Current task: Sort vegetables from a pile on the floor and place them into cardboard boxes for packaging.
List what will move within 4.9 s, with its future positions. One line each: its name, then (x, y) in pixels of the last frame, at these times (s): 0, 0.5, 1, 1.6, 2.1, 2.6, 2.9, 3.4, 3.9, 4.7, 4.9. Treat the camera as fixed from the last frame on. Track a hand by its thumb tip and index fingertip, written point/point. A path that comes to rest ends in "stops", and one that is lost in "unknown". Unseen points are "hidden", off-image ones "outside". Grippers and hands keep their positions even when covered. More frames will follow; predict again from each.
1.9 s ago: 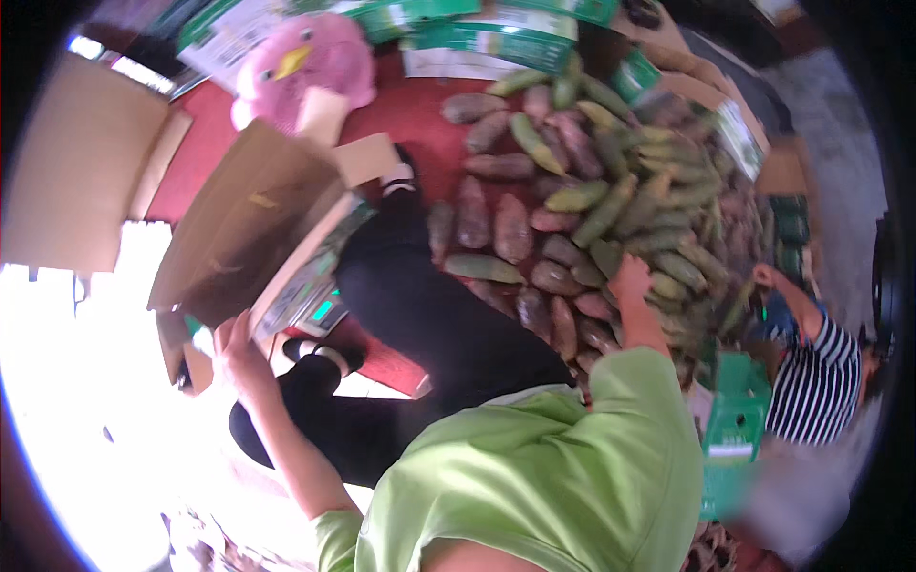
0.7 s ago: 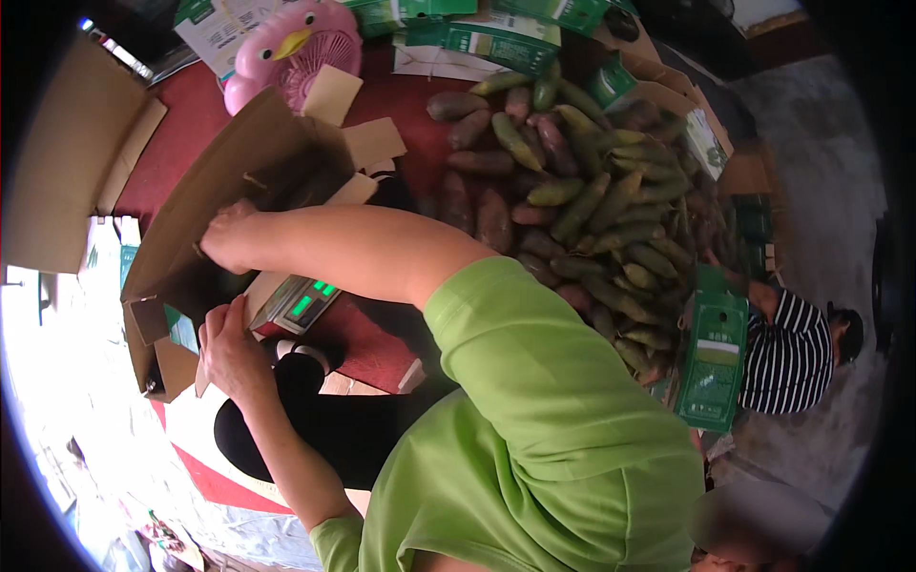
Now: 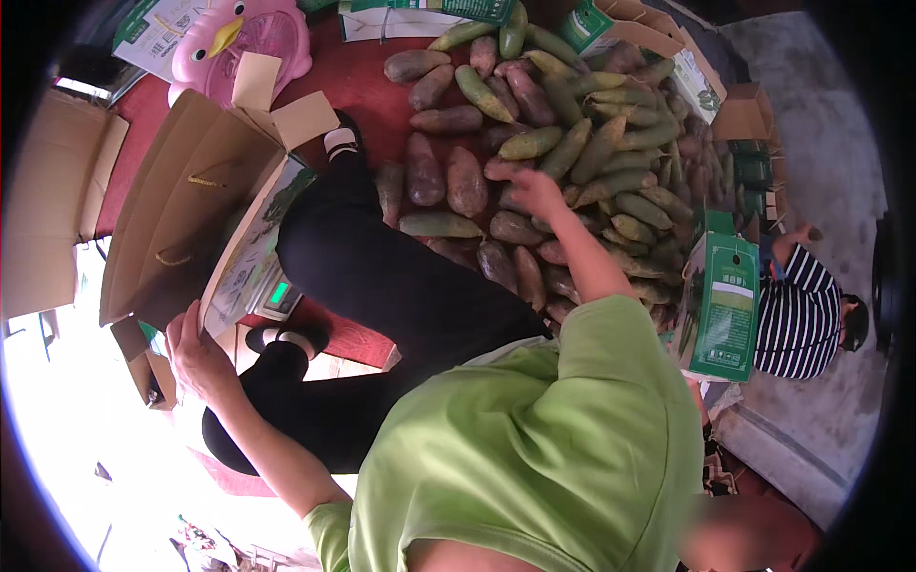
green radish: (439, 225) (434, 224) hidden hidden hidden (478, 87) (288, 64) (249, 201) stops
right hand: (512, 196)/(507, 181) (442, 235)/(437, 216) (446, 241)/(439, 219) (465, 233)/(460, 222) (462, 227)/(449, 208) (492, 100)/(508, 50) (295, 64)/outside (440, 104)/(444, 90) (535, 243)/(534, 235) (524, 150)/(517, 138) (528, 151)/(513, 134)

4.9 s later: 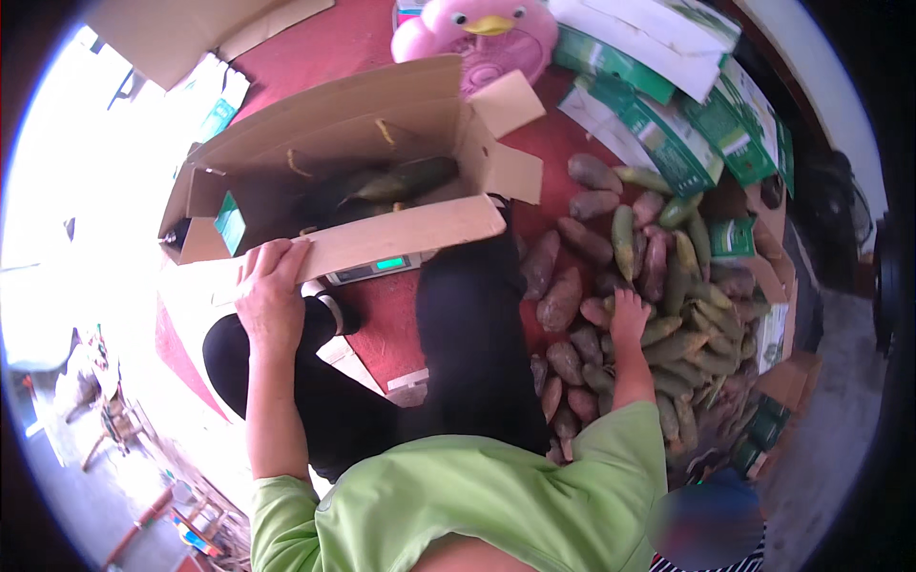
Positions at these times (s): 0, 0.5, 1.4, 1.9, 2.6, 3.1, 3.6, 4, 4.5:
open cardboard produce box with yellow handles: (358, 179) (343, 188) (346, 186) (361, 175) (356, 177) (356, 177) (356, 177) (354, 183) (339, 191)
green radish: (627, 306) (637, 289) (365, 198) hidden hidden hidden hidden hidden hidden
long green radish: (613, 420) (613, 420) (613, 420) (613, 420) (613, 420) (603, 407) (596, 395) (659, 322) (379, 140)
left hand: (291, 270)/(302, 243) (303, 272)/(310, 247) (300, 260)/(310, 236) (295, 258)/(300, 229) (290, 237)/(285, 210) (263, 242)/(256, 215) (267, 272)/(262, 250) (309, 261)/(290, 244) (314, 266)/(297, 259)
right hand: (621, 308)/(621, 287) (652, 290)/(675, 281) (437, 149)/(429, 106) (566, 297)/(568, 286) (580, 381)/(586, 376) (621, 424)/(613, 427) (619, 397)/(613, 407) (649, 323)/(680, 315) (416, 131)/(421, 106)

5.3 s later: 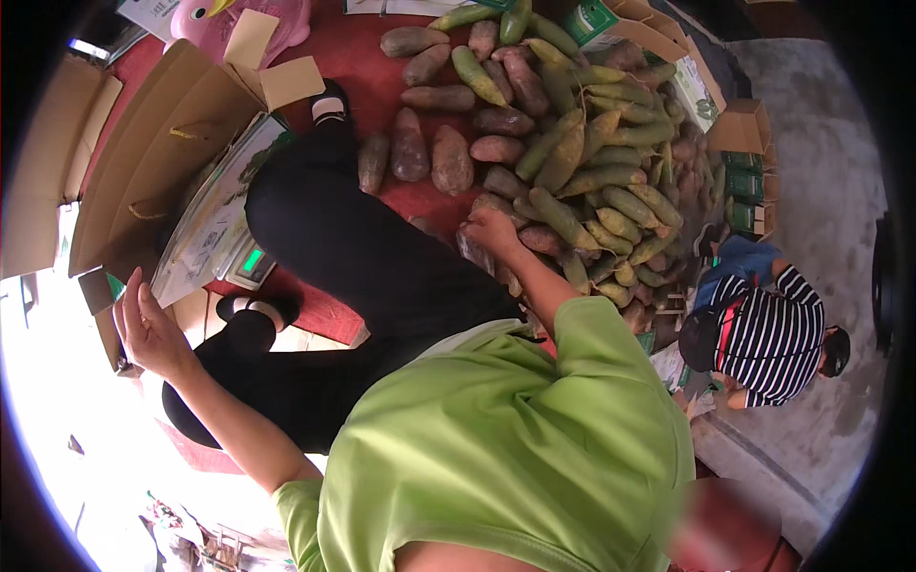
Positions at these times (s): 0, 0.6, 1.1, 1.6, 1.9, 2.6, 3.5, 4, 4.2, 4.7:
open cardboard produce box with yellow handles: (183, 186) (183, 186) (167, 192) (163, 203) (166, 202) (175, 186) stops
green radish: (558, 217) (550, 204) (542, 201) (350, 20) (138, 207) hidden hidden hidden hidden hidden
left hand: (141, 283)/(136, 270) (131, 290)/(126, 272) (156, 279)/(151, 274) (162, 273)/(154, 275) (159, 275)/(154, 276) (147, 280)/(146, 272) (130, 287)/(127, 276) (134, 276)/(129, 267) (135, 276)/(131, 268) (123, 291)/(120, 278)
right hand: (469, 227)/(471, 217) (536, 203)/(549, 185) (545, 218)/(552, 188) (337, 52)/outside (131, 218)/(94, 196) (453, 202)/(454, 192) (467, 223)/(467, 218) (462, 220)/(463, 214) (458, 220)/(459, 213) (463, 197)/(465, 191)

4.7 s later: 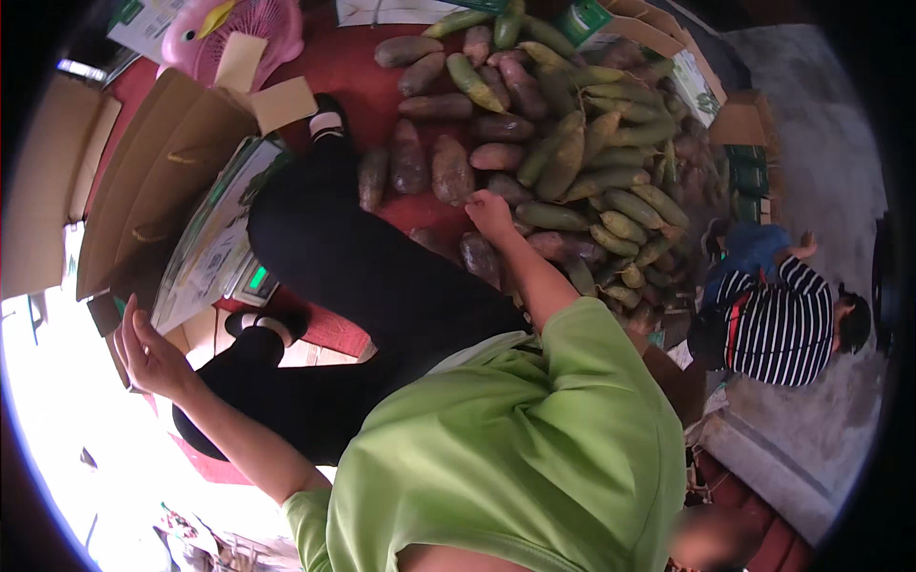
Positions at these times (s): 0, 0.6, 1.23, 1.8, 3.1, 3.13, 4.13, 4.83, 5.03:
yellowish green radish: (563, 160) (573, 154) (559, 154) (244, 10) hidden hidden hidden hidden hidden
left hand: (135, 312)/(131, 299) (136, 308)/(133, 294) (172, 295)/(168, 291) (175, 287)/(170, 287) (145, 301)/(141, 292) (145, 301)/(140, 293) (132, 312)/(129, 299) stops
right hand: (468, 207)/(471, 201) (550, 156)/(579, 144) (548, 163)/(580, 155) (239, 72)/outside (464, 233)/(463, 226) (463, 233)/(462, 226) (498, 226)/(500, 219) (526, 221)/(523, 208) (531, 227)/(526, 210)

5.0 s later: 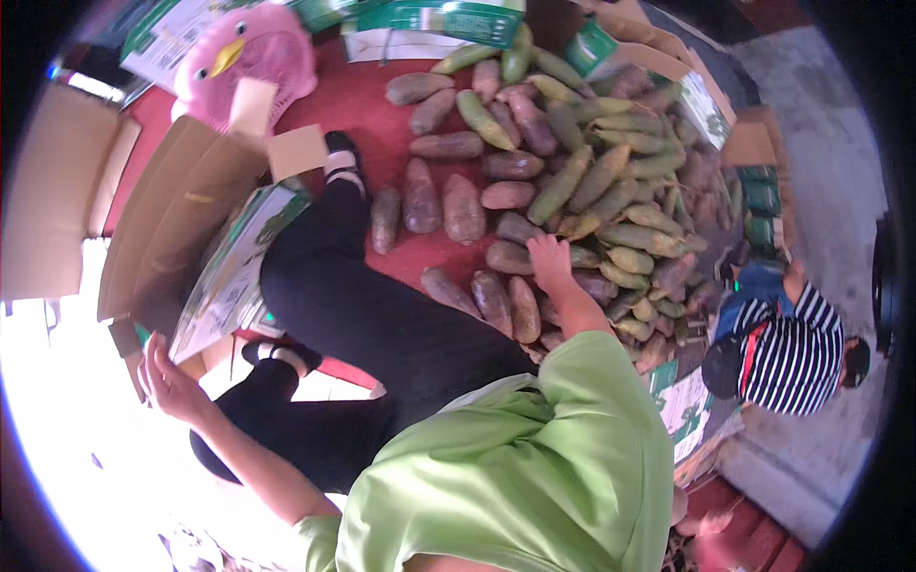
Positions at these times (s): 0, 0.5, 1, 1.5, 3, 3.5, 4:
open cardboard produce box with yellow handles: (200, 243) (200, 243) (200, 251) (191, 257) stops
green radish: (572, 256) (571, 241) (544, 177) (148, 154) (188, 265) stops
left hand: (156, 348)/(152, 336) (167, 347)/(164, 334) (169, 340)/(164, 334) (174, 339)/(173, 338) (128, 381)/(131, 362) (119, 413)/(124, 382) (123, 409)/(130, 380)
right hand: (540, 264)/(534, 246) (559, 255)/(559, 229) (558, 189)/(572, 158) (146, 153)/(115, 84) (470, 225)/(470, 221) (459, 215)/(458, 207) (386, 149)/(384, 139)

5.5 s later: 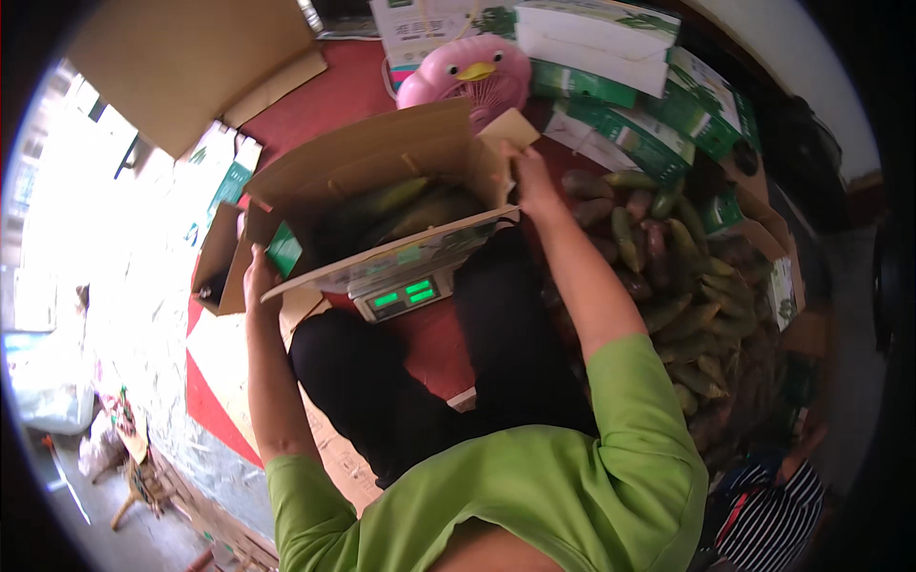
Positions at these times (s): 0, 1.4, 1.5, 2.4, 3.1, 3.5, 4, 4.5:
open cardboard produce box with yellow handles: (379, 203) (256, 468) (279, 473) (333, 521) hidden hidden hidden hidden
green radish: (379, 204) (261, 450) (279, 463) hidden hidden hidden hidden hidden
white and green printed box: (594, 46) (594, 46) (594, 46) (594, 46) (594, 46) (606, 27) stops
left hand: (252, 246)/(268, 263) (249, 512)/(254, 504) (263, 524)/(268, 514) (222, 482)/(223, 470) (374, 261)/(379, 242) (405, 266)/(408, 245) (407, 270)/(412, 245) (415, 276)/(419, 247)
right hand: (501, 141)/(494, 140) (247, 391)/(250, 359) (267, 416)/(269, 381) (256, 374)/(248, 347) (671, 112)/(668, 122) (668, 43)/(689, 69) (659, 42)/(677, 72) (661, 51)/(676, 75)

